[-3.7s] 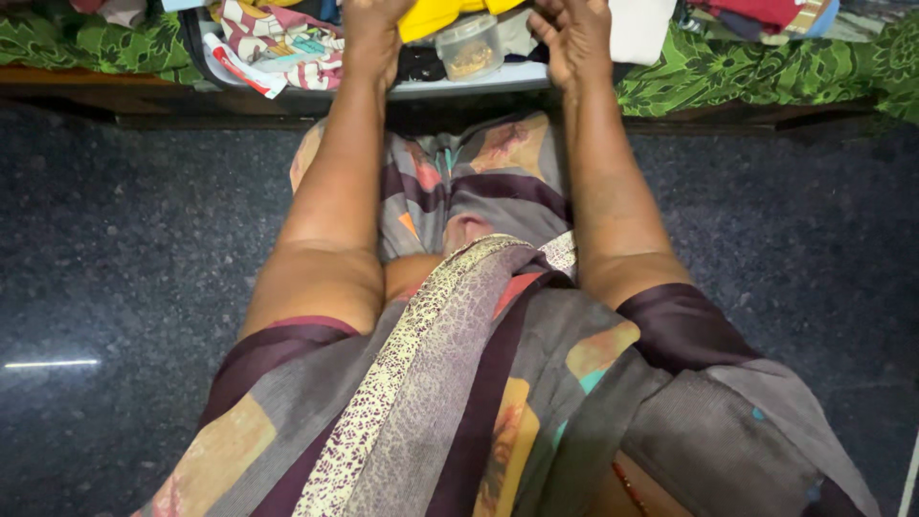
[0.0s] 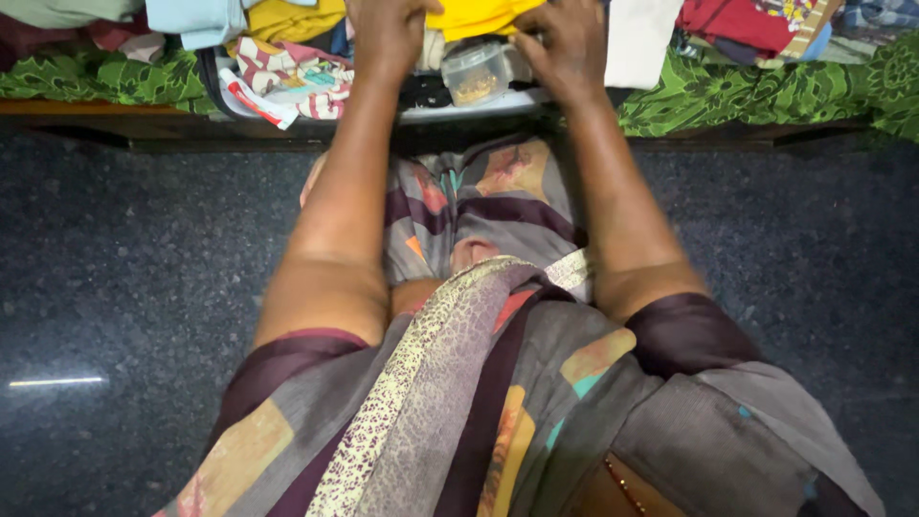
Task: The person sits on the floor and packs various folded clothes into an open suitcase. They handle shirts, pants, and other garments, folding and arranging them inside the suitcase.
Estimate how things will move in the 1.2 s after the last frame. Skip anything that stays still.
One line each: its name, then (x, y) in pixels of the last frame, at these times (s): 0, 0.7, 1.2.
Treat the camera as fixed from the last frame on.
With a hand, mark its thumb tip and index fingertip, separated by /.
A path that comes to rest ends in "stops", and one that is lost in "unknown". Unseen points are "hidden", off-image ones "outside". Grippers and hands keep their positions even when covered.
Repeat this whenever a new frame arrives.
bright yellow garment: (478, 16) (491, 30) (502, 26)
right hand: (527, 32)/(534, 24) (551, 20)/(571, 4) (544, 6)/(547, 11)

